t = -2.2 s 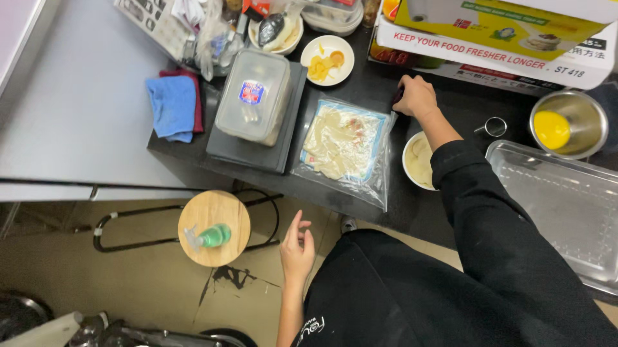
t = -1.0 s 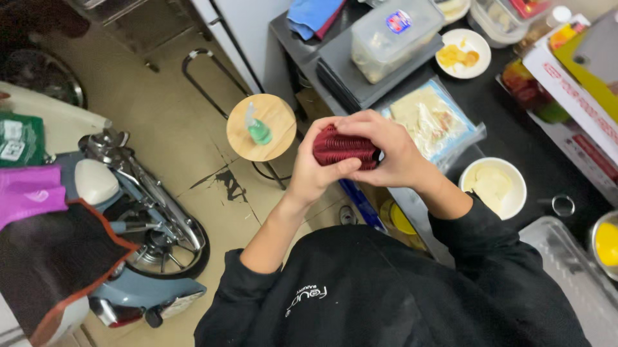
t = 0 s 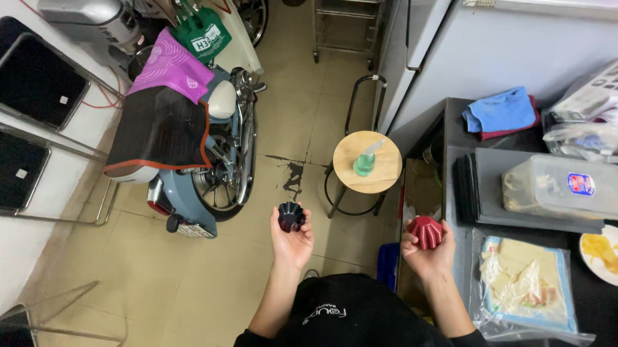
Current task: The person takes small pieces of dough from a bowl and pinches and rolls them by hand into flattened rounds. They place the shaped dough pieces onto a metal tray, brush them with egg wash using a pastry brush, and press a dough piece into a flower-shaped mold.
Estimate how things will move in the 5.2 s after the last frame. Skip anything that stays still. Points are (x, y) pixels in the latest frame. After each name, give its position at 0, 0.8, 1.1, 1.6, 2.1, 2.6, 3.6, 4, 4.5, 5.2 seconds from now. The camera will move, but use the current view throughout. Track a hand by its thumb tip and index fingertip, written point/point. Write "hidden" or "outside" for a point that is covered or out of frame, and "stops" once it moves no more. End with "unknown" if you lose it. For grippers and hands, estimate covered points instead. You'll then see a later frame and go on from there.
stack of red fluted molds: (425, 232) (301, 76) (279, 3) outside outside outside outside outside outside outside
stack of red fluted molds: (291, 216) (136, 32) (116, 4) (234, 19) outside outside hidden hidden hidden hidden
left hand: (276, 209)/(298, 206) (174, 28)/(109, 7) (159, 14)/outside (221, 12)/(237, 10) outside outside outside outside outside outside
right hand: (442, 221)/(418, 219) (305, 73)/(307, 61) (261, 2)/outside outside outside outside outside outside outside outside

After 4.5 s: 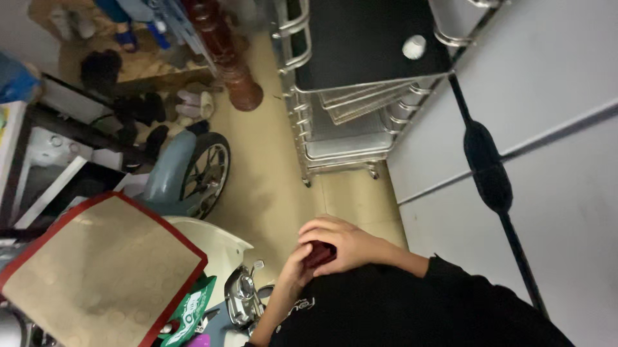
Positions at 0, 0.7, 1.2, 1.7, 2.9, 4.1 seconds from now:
stack of red fluted molds: (320, 254) (321, 253) (320, 256) (319, 255) (345, 188) (337, 54)
left hand: (308, 245)/(318, 233) (298, 245)/(316, 235) (301, 249)/(321, 239) (295, 252)/(315, 242) (283, 249)/(308, 230) (274, 250)/(289, 229)
right hand: (318, 272)/(302, 242) (329, 270)/(312, 245) (327, 272)/(308, 249) (325, 282)/(300, 249) (348, 167)/(331, 180) (324, 60)/(336, 48)

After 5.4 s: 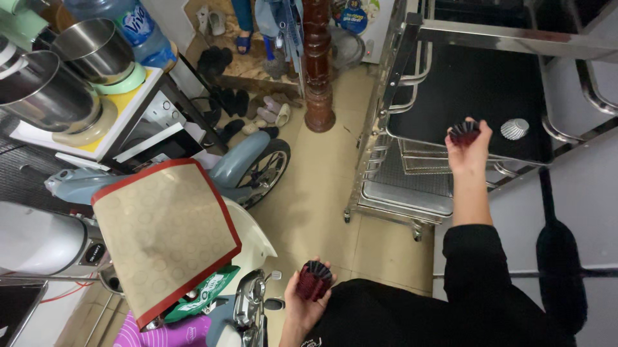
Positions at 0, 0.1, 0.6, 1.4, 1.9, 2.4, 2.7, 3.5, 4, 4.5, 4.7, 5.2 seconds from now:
stack of red fluted molds: (464, 133) (468, 137) (383, 186) (293, 289) (298, 305) (295, 311) (286, 307) (289, 320) (287, 322) (310, 333) outside outside
stack of red fluted molds: (314, 280) (315, 280) (309, 285) (291, 305) (290, 314) hidden hidden hidden hidden hidden hidden hidden
left hand: (296, 270)/(316, 258) (297, 270)/(317, 259) (292, 274)/(314, 263) (275, 291)/(299, 280) (281, 293)/(302, 289) (278, 291)/(301, 286) (270, 296)/(294, 286) (280, 312)/(293, 289) (281, 307)/(294, 290) (314, 307)/(338, 302) (347, 325)/(367, 321) outside
right hand: (485, 119)/(469, 120) (490, 124)/(471, 126) (391, 173)/(378, 180) (292, 273)/(276, 282) (291, 291)/(276, 303) (281, 298)/(268, 308) (276, 306)/(263, 302) (296, 342)/(263, 318) (282, 344)/(263, 317) (300, 346)/(311, 311) outside outside

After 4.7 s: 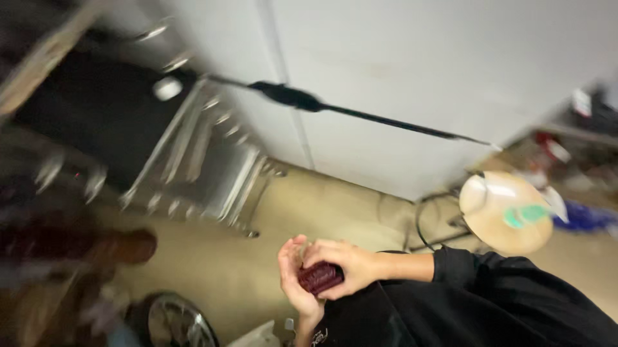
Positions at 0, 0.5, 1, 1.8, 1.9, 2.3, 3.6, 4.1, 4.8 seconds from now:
stack of red fluted molds: (321, 278) (586, 333) outside outside outside (442, 205) (159, 108) (166, 127) (171, 125)
stack of red fluted molds: hidden hidden hidden outside (570, 264) (382, 266) (154, 150) stops
left hand: (288, 261)/(294, 242) outside outside outside (594, 266)/(564, 248) (394, 256)/(372, 248) (167, 155)/(143, 150) (171, 148)/(136, 139) (173, 152)/(139, 145)
right hand: (324, 296)/(309, 268) (583, 336)/(559, 301) outside outside outside (442, 187)/(430, 199) (150, 121)/(153, 105) (174, 142)/(164, 117) (179, 137)/(160, 120)

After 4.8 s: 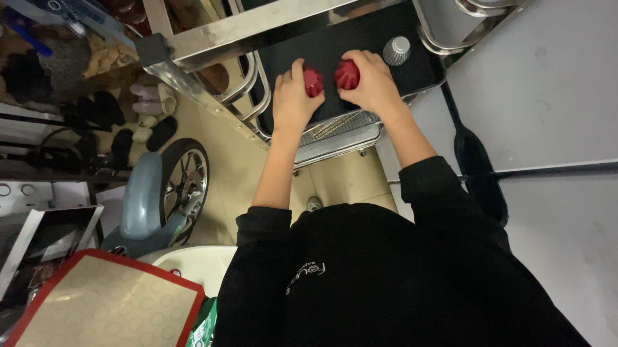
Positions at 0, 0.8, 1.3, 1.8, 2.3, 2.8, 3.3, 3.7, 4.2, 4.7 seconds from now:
stack of red fluted molds: (348, 74) (405, 90) (410, 208) outside outside outside outside outside outside outside
stack of red fluted molds: (311, 82) (318, 82) (358, 171) hidden hidden hidden hidden hidden hidden hidden
left hand: (320, 95)/(301, 60) (331, 94)/(307, 60) (352, 163)/(369, 162) outside outside outside outside outside outside outside
right hand: (342, 92)/(345, 59) (428, 84)/(402, 75) (427, 212)/(415, 191) outside outside outside outside outside outside outside

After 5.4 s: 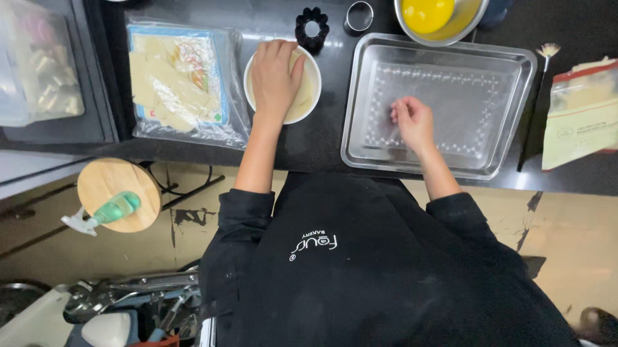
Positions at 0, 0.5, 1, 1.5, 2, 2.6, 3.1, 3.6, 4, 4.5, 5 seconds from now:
single red flower-shaped mold: hidden hidden (305, 23) (399, 86) (386, 73) (393, 70) stops
small round dough piece: hidden hidden hidden hidden hidden (344, 102) (401, 106) (407, 104) stops
black-handled pastry brush: (535, 104) (535, 104) (535, 104) (535, 104) (535, 104) (535, 104) (539, 98) (614, 56) (526, 33) (563, 27) (510, 109)
left hand: (302, 61)/(295, 44) (309, 48)/(301, 13) (303, 35)/(293, 3) (394, 87)/(400, 78) (286, 89)/(275, 85) (338, 101)/(335, 99) (395, 107)/(387, 105) (402, 134)/(409, 105) (396, 130)/(399, 105) (387, 127)/(388, 107) (382, 114)/(382, 102)
right hand: (396, 100)/(390, 104) (457, 128)/(456, 127) (527, 100)/(526, 100) (394, 90)/(394, 70) (376, 82)/(382, 59) (528, 109)/(540, 101) (534, 113)/(541, 112) (600, 60)/(603, 41) (492, 27)/(491, 24) (517, 23)/(512, 23) (468, 106)/(465, 106)

